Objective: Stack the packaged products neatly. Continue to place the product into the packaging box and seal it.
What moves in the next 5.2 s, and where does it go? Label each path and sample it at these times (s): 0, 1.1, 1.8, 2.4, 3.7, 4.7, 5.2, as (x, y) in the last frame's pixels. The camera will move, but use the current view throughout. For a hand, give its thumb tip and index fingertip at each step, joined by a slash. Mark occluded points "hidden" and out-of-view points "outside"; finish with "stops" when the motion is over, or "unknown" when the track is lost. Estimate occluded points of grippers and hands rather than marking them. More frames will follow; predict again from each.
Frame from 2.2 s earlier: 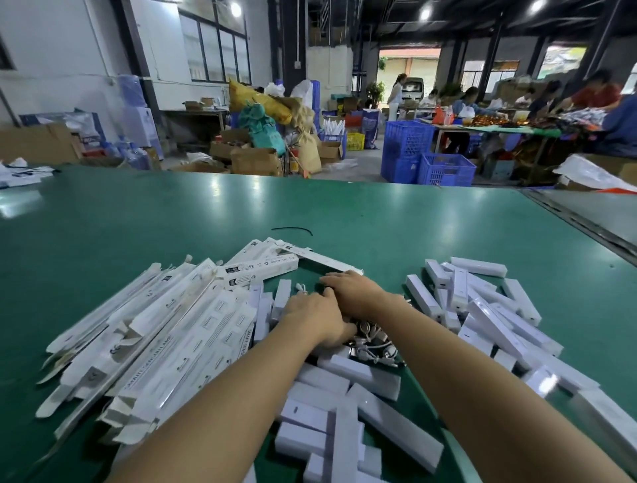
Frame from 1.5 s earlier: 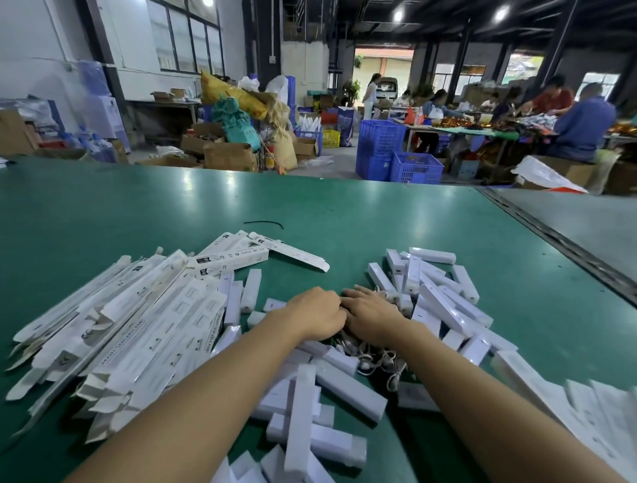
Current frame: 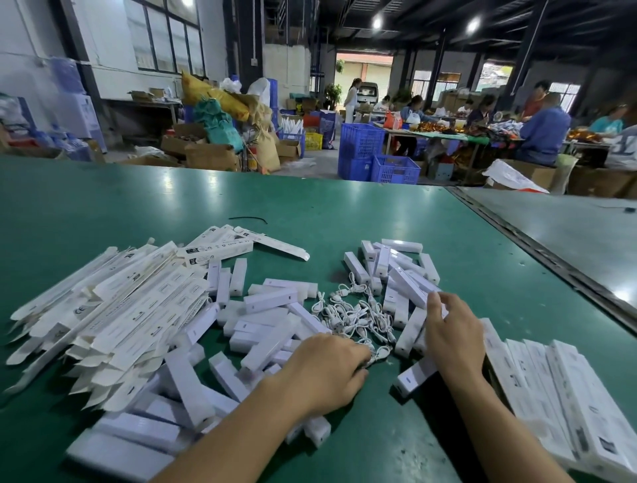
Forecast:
white printed packaging box: hidden (153, 288) (329, 284) (315, 326) (341, 306) (318, 307) (308, 303)
left hand: (366, 364)/(358, 359) (184, 297)/(191, 291) (308, 243)/(317, 238) (298, 295)/(292, 285) (340, 331)/(307, 278) (346, 353)/(333, 313) (325, 340)/(322, 317)
right hand: (434, 292)/(433, 294) (387, 316)/(388, 317) (351, 308)/(325, 305) (339, 337)/(326, 361) (353, 325)/(355, 328) (342, 350)/(337, 349) (332, 375)/(326, 346)

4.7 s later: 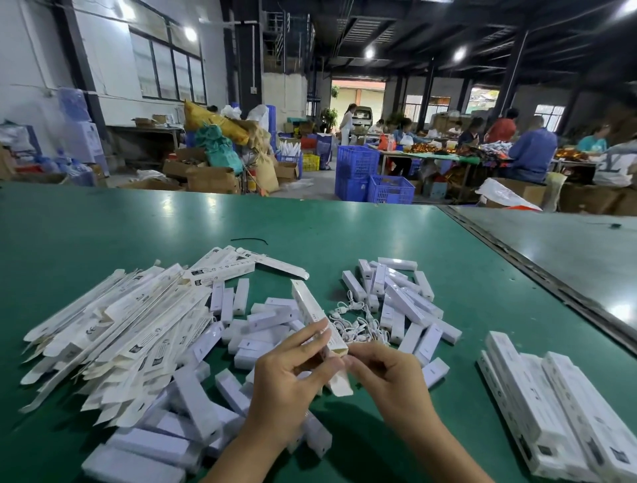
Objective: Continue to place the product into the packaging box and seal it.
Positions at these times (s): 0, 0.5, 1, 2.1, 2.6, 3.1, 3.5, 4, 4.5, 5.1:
white printed packaging box: (318, 324) (309, 320) (314, 324) (320, 327) (309, 327) (311, 343) (301, 340) (287, 330) (260, 323) (269, 324)
white light bar: (403, 301) (403, 301) (403, 301) (403, 301) (403, 301) (403, 301) (403, 301) (425, 321) (379, 322) (366, 332)
left hand: (345, 366)/(332, 329) (325, 355)/(322, 332) (320, 354)/(327, 336) (333, 363)/(335, 347) (248, 314)/(268, 314) (306, 337)/(306, 337) (290, 329)/(287, 326) (273, 323)/(271, 317) (250, 317)/(247, 312) (263, 317)/(258, 309)
right hand: (341, 363)/(337, 362) (332, 388)/(326, 360) (330, 361)/(337, 343) (335, 367)/(344, 341) (361, 351)/(357, 324) (368, 353)/(361, 342) (413, 352)/(421, 340) (443, 335)/(453, 324) (411, 325)/(399, 321) (399, 320)/(381, 326)

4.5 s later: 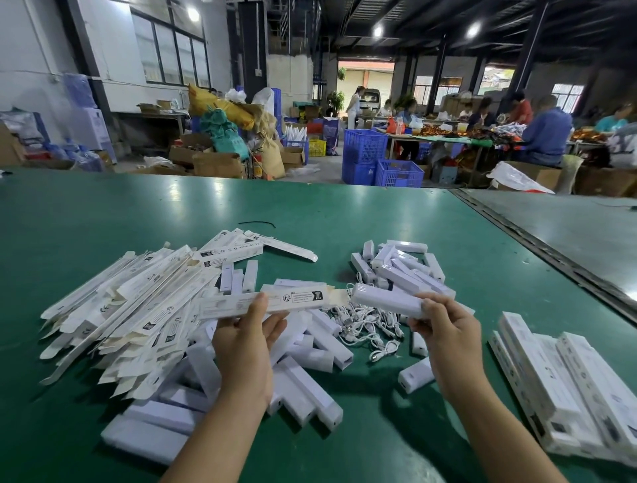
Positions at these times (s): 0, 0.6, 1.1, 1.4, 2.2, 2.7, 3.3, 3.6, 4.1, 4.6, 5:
white printed packaging box: (271, 301) (280, 302) (299, 309) (303, 312) (286, 306) (287, 306) (288, 307) (288, 307) (286, 306) (284, 304) (301, 309)
white light bar: (390, 301) (379, 309) (369, 318) hidden hidden hidden hidden hidden hidden hidden hidden
small coiled white cable: (384, 351) (384, 351) hidden hidden (383, 351) (381, 385) (374, 380) (377, 379) (372, 355) (381, 311) (373, 318)
left hand: (261, 295)/(258, 290) (273, 295)/(269, 287) (295, 304)/(287, 298) (300, 306)/(291, 297) (280, 296)/(275, 294) (280, 297)/(274, 292) (279, 298)/(273, 292) (280, 297)/(274, 294) (278, 297)/(272, 294) (275, 295)/(269, 290) (297, 303)/(291, 297)
right hand: (423, 304)/(411, 300) (412, 298)/(392, 305) (382, 310)/(372, 320) (396, 301)/(369, 295) (380, 356)/(375, 333) (387, 368)/(374, 369) (361, 390)/(360, 358) (360, 397)/(364, 359) (358, 380)/(361, 332) (388, 316)/(390, 301) (380, 318)/(382, 318)

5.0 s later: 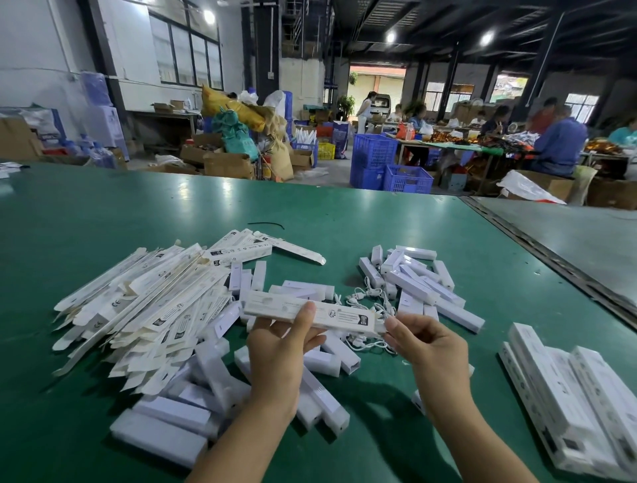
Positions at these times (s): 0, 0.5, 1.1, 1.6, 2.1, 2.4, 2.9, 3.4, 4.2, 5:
white printed packaging box: (311, 312) (312, 311) (320, 315) (347, 305) (323, 295) (333, 303) (336, 309) (331, 307) (334, 287) (528, 323)
left hand: (307, 305)/(300, 299) (314, 307)/(302, 297) (320, 309)/(294, 287) (373, 347)/(366, 303) (357, 334)/(342, 295) (351, 334)/(348, 304) (353, 329)/(355, 304) (352, 329)/(350, 307) (366, 343)/(361, 305) (353, 354)/(351, 311)
right hand: (390, 323)/(391, 324) (376, 331)/(377, 323) (368, 349)/(365, 333) (369, 340)/(390, 348) (377, 371)/(356, 338) (354, 357)/(355, 341) (367, 335)/(363, 325) (370, 336)/(367, 337) (362, 337)/(358, 321) (513, 319)/(501, 322)

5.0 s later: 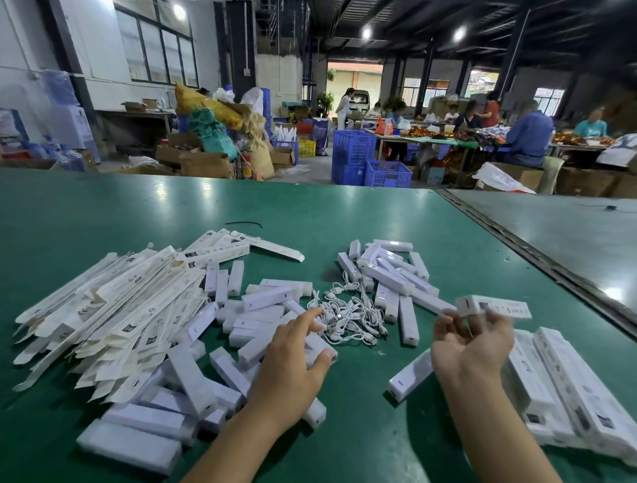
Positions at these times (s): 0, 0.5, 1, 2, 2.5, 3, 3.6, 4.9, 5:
white printed packaging box: (493, 308) (536, 343) stops
white printed packaging box: hidden hidden (134, 273) (128, 276) (282, 298) (303, 341) (335, 313) (329, 324) (323, 321)
left hand: (329, 347)/(325, 306) (326, 345)/(326, 314) (303, 326)/(295, 304) (161, 283)/(170, 278) (314, 270)/(284, 270) (306, 295)/(316, 292) (317, 309)/(287, 278) (341, 334)/(335, 310) (335, 329)/(331, 309)
right hand: (479, 304)/(468, 308) (465, 296)/(463, 293) (429, 305)/(436, 292) (364, 330)/(359, 330) (347, 335)/(344, 337) (312, 354)/(319, 345) (340, 323)/(346, 327) (354, 345)/(346, 322) (354, 358)/(336, 318)

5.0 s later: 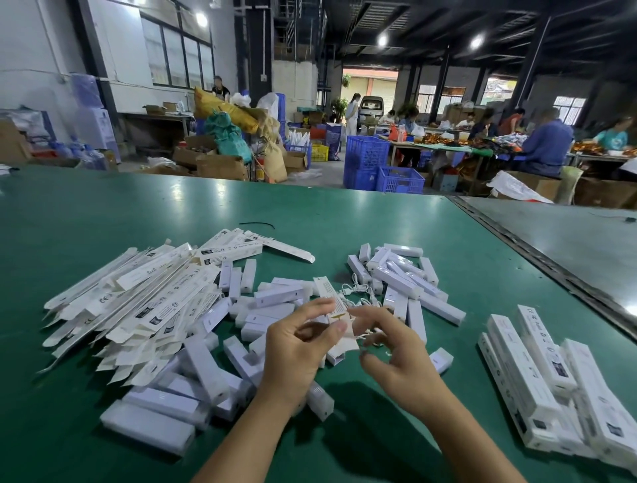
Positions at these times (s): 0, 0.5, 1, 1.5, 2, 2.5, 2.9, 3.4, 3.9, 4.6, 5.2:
white printed packaging box: (333, 314) (330, 300) (328, 295) (337, 298) (348, 309) (330, 310) (294, 306) (275, 304) (278, 304) (309, 312) (278, 303)
white light bar: (439, 362) (439, 362) (439, 362) (439, 362) (439, 362) (439, 362) (409, 381) (369, 357) (369, 326) (379, 339) (353, 314)
left hand: (344, 326)/(341, 306) (341, 324)/(343, 309) (353, 334)/(341, 296) (349, 328)/(349, 310) (313, 303)/(330, 300) (346, 317)/(342, 315) (296, 300)/(297, 301) (274, 297)/(274, 297) (281, 300)/(283, 299) (316, 308)/(318, 305) (287, 299)/(289, 297)
right hand: (362, 355)/(346, 315) (356, 329)/(355, 316) (358, 330)/(352, 328) (351, 332)/(360, 305) (365, 337)/(360, 300) (347, 340)/(346, 316) (410, 341)/(404, 328) (360, 370)/(369, 365) (360, 340)/(361, 315) (376, 351)/(361, 309) (371, 326)/(378, 300)

